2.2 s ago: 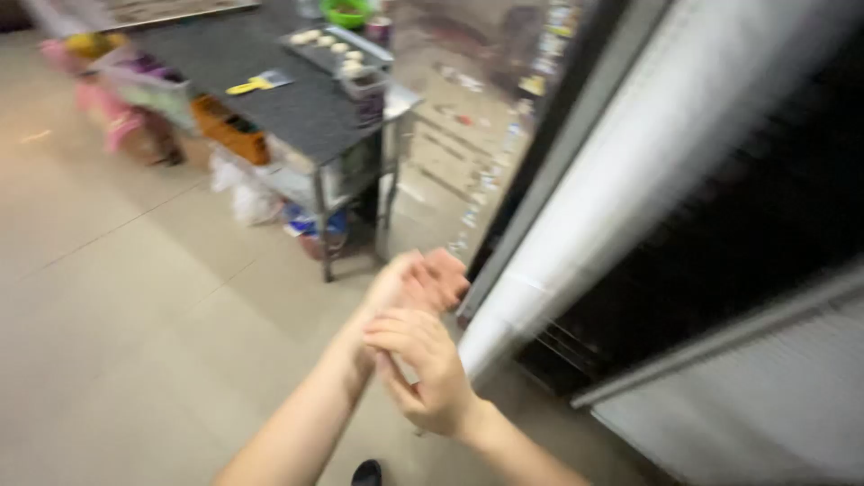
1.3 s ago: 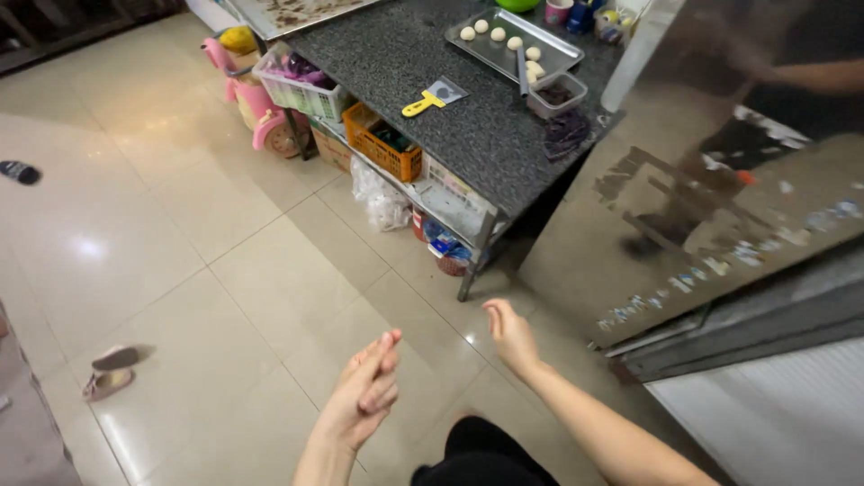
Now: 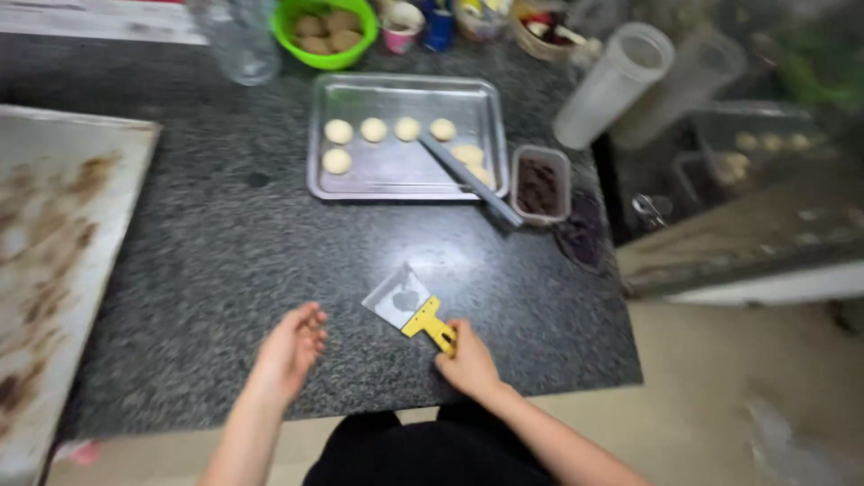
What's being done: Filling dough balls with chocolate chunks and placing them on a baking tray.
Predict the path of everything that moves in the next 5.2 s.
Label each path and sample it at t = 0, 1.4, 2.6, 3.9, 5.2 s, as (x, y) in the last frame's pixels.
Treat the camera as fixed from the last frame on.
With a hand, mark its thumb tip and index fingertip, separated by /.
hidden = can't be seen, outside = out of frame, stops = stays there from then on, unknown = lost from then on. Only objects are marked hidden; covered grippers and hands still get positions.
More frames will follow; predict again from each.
yellow-handled metal scraper: (414, 312) (689, 58) stops
gray rolling pin: (470, 180) (470, 180) (600, 164) (586, 147) (586, 147)
left hand: (305, 311)/(315, 309) (361, 232)/(347, 202) (358, 228)/(342, 196) stops
right hand: (446, 358)/(452, 327) (598, 100)/(614, 85) (607, 199)/(615, 184) (448, 145)/(451, 110) (394, 258)/(414, 226)

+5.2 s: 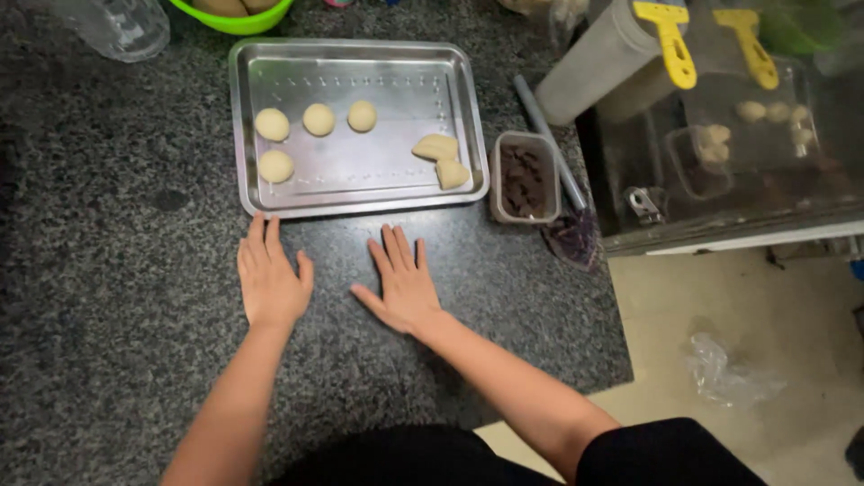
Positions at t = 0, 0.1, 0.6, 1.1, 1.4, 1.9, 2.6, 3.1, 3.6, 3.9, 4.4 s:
clear plastic tub of chocolate chunks: (525, 178) (525, 178) (525, 178) (529, 184) (537, 257) stops
pale round dough ball: hidden hidden (390, 321) (362, 333) (385, 321) (398, 326) (398, 324) (402, 313) (463, 309) (456, 313) (434, 317)
dark chocolate chunk: hidden hidden hidden hidden hidden hidden hidden (531, 273) (462, 311) (444, 313) (425, 316)
left hand: (301, 255)/(275, 220) (296, 262)/(273, 227) (368, 296)/(398, 299) (354, 331)/(367, 324) (372, 321)/(384, 313) (388, 322)/(381, 301) (386, 308)/(388, 298) (368, 295)/(386, 289) (428, 292)/(441, 280) (447, 316)/(429, 290) (425, 313)/(414, 295)
right hand: (354, 288)/(372, 243) (361, 299)/(384, 257) (386, 350)/(379, 325) (524, 258)/(517, 221) (562, 292)/(557, 281) (528, 257)/(540, 252) (511, 270)/(528, 260) (510, 272)/(527, 264) (459, 323)/(473, 308) (451, 335)/(461, 308) (519, 250)/(522, 244)

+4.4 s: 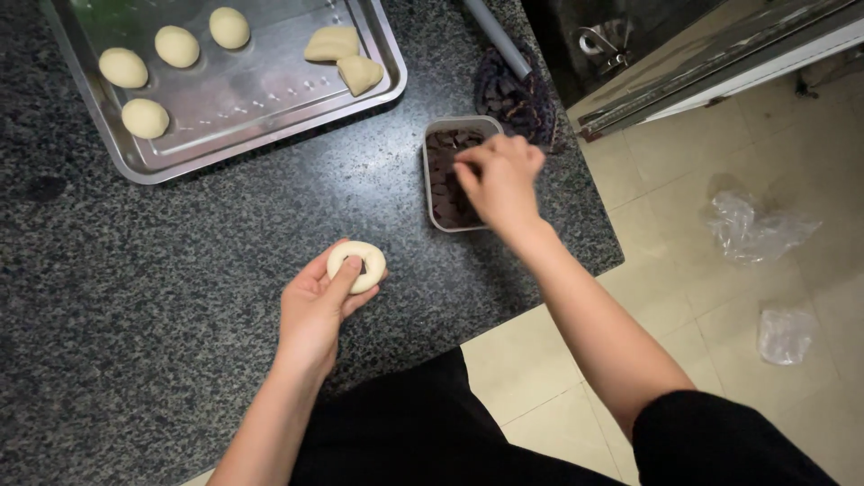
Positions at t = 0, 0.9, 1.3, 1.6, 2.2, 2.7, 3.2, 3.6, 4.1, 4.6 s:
pale round dough ball: (356, 266) (370, 261) (365, 262) (352, 257) (353, 283) (356, 289) (357, 290) (361, 289) (352, 270) (343, 277)
dark chocolate chunk: (358, 266) (370, 258) (366, 263) (351, 258) (358, 278) (359, 285) (360, 294) (361, 288) (352, 268) hidden
dark chocolate chunk: hidden (370, 244) (364, 259) (355, 254) hidden hidden hidden hidden hidden hidden
left hand: (353, 263)/(344, 245) (335, 248)/(367, 240) (346, 253)/(362, 235) (346, 261)/(346, 233) (355, 282)/(357, 245) (362, 293)/(335, 229) (350, 309)/(323, 221) (335, 297)/(308, 223) (326, 249)/(372, 245) (329, 242)/(373, 254)
right hand: (457, 171)/(460, 164) (376, 256)/(378, 248) (364, 277)/(362, 273) (388, 260)/(384, 236) (373, 300)/(370, 290) (372, 297)/(370, 283) (369, 298)/(369, 283) (364, 310)/(355, 269) (353, 300)/(358, 239) (344, 300)/(355, 283)

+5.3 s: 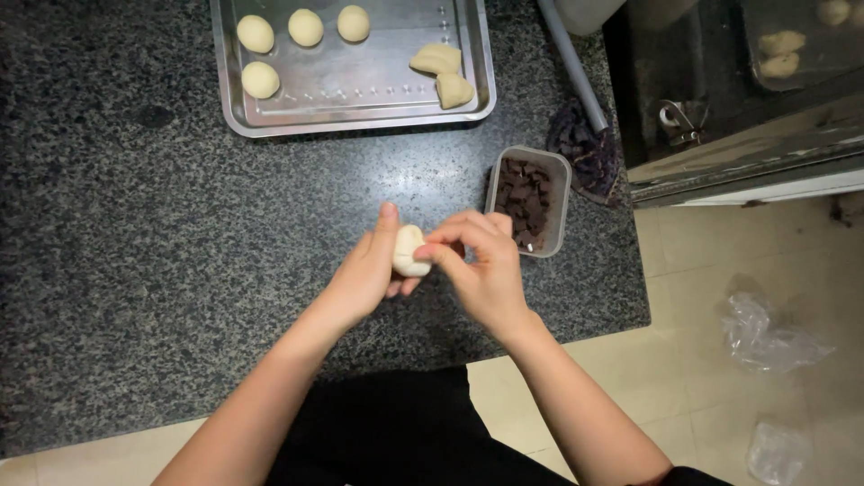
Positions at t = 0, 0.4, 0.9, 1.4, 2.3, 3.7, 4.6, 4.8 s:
pale round dough ball: (410, 251) (408, 259) (404, 247) (395, 257) (235, 231) (249, 188) stops
pale round dough ball: (261, 80) (261, 80) (261, 80) (261, 80) (261, 80) (415, 211) hidden hidden
left hand: (386, 204)/(417, 271) (391, 201)/(410, 269) (380, 201)/(418, 270) (370, 190)/(421, 266) (259, 217)/(234, 221) (425, 224)/(396, 192) (441, 210)/(418, 157) (441, 208)/(421, 157)
right hand: (414, 253)/(427, 243) (409, 261)/(422, 250) (404, 249)/(424, 246) (394, 268)/(412, 263) (479, 241)/(499, 248) (586, 192)/(596, 206) (554, 198)/(567, 187) (541, 203)/(563, 195)

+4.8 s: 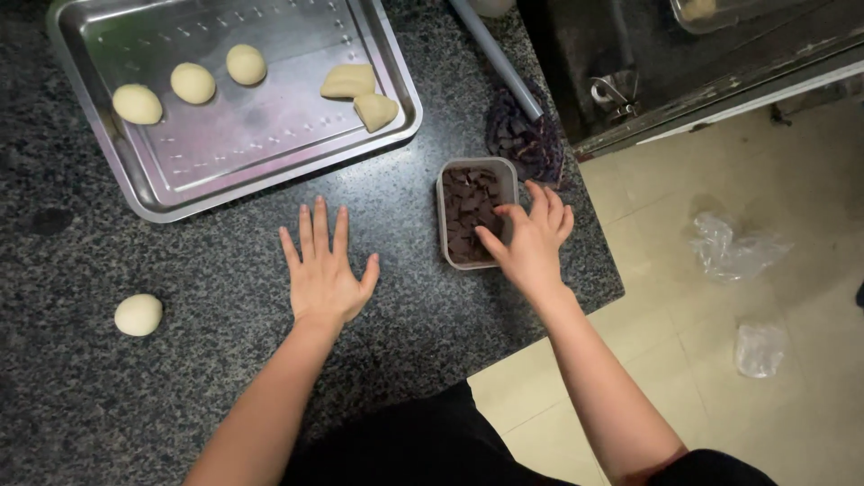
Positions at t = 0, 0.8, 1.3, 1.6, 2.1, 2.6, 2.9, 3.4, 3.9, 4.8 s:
pale round dough ball: hidden (331, 314) (352, 319) (354, 329) (377, 340) (347, 352) (331, 360) (325, 382) (329, 380) (321, 397)
dark chocolate chunk: hidden hidden hidden hidden hidden (403, 287) (385, 295) (378, 306) stops
left hand: (374, 259)/(341, 210) (335, 294)/(313, 274) (362, 322)/(357, 291) (359, 308)/(333, 269) (384, 318)/(368, 299) (349, 274)/(380, 260) (388, 308)/(368, 263) (370, 310)/(362, 268) (377, 308)/(373, 275) (349, 308)/(332, 248)
right hand: (478, 231)/(499, 217) (502, 221)/(521, 215) (482, 220)/(492, 196) (480, 222)/(485, 196) (477, 228)/(492, 209) (395, 308)/(412, 279) (380, 330)/(394, 289) (398, 334)/(390, 282) (390, 331)/(393, 322) (384, 306)/(388, 299)

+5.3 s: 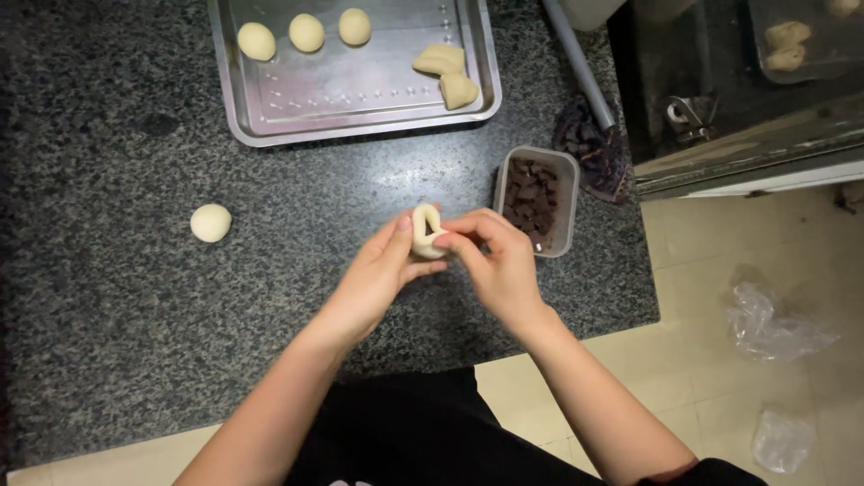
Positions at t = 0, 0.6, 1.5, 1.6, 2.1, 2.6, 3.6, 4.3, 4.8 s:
pale round dough ball: (428, 231) (419, 256) (403, 259) (398, 265) (397, 267) (399, 282) (400, 278) (393, 327) (157, 224)
left hand: (402, 218)/(427, 205) (406, 215)/(426, 260) (378, 207)/(413, 266) (374, 207)/(412, 274) (364, 200)/(422, 268) (401, 230)/(407, 298) (362, 220)/(418, 297) (417, 264)/(425, 331) (173, 204)/(152, 220)
right hand: (435, 241)/(439, 226) (425, 255)/(430, 248) (414, 260)/(420, 247) (407, 267)/(412, 261) (409, 264)/(416, 266) (394, 295)/(407, 284) (395, 278)/(411, 269) (394, 347)/(405, 272) (452, 239)/(463, 236)

